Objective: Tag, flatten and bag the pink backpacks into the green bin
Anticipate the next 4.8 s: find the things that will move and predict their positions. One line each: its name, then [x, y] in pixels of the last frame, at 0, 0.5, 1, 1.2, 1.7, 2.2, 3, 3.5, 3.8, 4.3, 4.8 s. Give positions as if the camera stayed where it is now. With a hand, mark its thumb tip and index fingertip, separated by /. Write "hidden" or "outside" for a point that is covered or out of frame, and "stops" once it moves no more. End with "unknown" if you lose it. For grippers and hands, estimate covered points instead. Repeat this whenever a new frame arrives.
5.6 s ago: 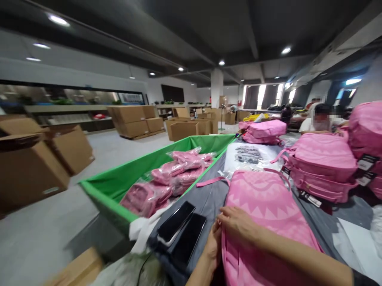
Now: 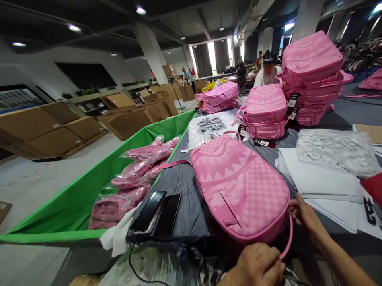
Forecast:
pink patterned backpack: [240, 189] [233, 182] [226, 174] stops
white tissue paper sheet: hidden hidden hidden hidden [331, 208] [335, 208] [291, 235] [295, 261] [298, 235] [276, 243] [253, 239]

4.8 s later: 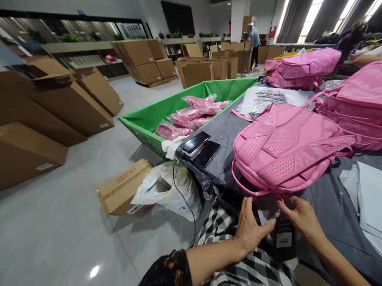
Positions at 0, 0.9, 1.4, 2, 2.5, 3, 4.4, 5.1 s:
white tissue paper sheet: [275, 221] [295, 241] [271, 221] [276, 219] [273, 218] [268, 216] [275, 218] [283, 221]
left hand: [270, 219]/[257, 204] [275, 190]/[271, 191] [272, 196]/[268, 195] [272, 197]/[272, 194] [276, 197]/[273, 194] [268, 195]/[271, 197] [274, 200]/[275, 198] [284, 202]/[279, 199]
right hand: [274, 199]/[278, 206] [289, 196]/[289, 196] [274, 198]/[271, 194] [277, 199]/[281, 194] [273, 190]/[276, 190] [273, 206]/[272, 189] [277, 199]/[277, 200] [289, 221]/[289, 212]

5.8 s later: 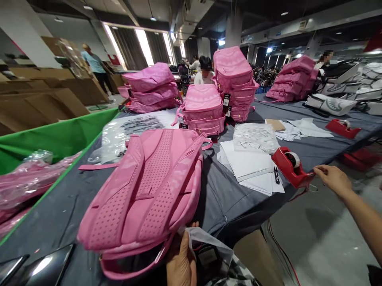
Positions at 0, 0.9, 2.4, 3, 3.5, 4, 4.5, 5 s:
pink patterned backpack: [148, 193] [148, 193] [148, 193] [148, 193] [173, 191] [188, 190] [185, 186] [177, 181]
white tissue paper sheet: [209, 246] [212, 249] [205, 250] [199, 256] hidden hidden hidden hidden
piece of clear tape: [312, 172] [246, 201] [190, 219] hidden hidden hidden hidden hidden
right hand: [309, 167]/[312, 171] [245, 198]/[252, 207] [189, 224]/[191, 224] [176, 231]/[196, 226] unknown

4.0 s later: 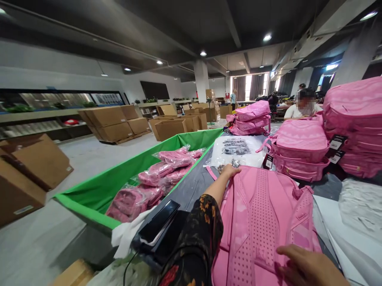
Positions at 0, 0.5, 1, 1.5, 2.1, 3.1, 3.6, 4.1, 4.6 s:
pink patterned backpack: [266, 234] [263, 227] [260, 219] [263, 232] [267, 226] [276, 238] [268, 237] [259, 232] [260, 239]
left hand: [241, 167]/[236, 165] [210, 167]/[210, 170] [224, 162]/[218, 159] [252, 163]/[246, 162] [290, 193]/[292, 191] [314, 187]/[319, 190] [284, 249]/[278, 267] [248, 174]/[246, 170] [243, 182]/[242, 179]

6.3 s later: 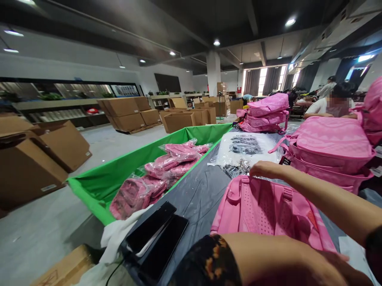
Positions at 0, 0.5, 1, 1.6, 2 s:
pink patterned backpack: [272, 226] [266, 270] outside [273, 266] [265, 247]
right hand: [254, 172]/[255, 176] [278, 207]/[276, 195] [269, 204]/[266, 200] [276, 190]/[270, 183] [282, 192]/[280, 185]

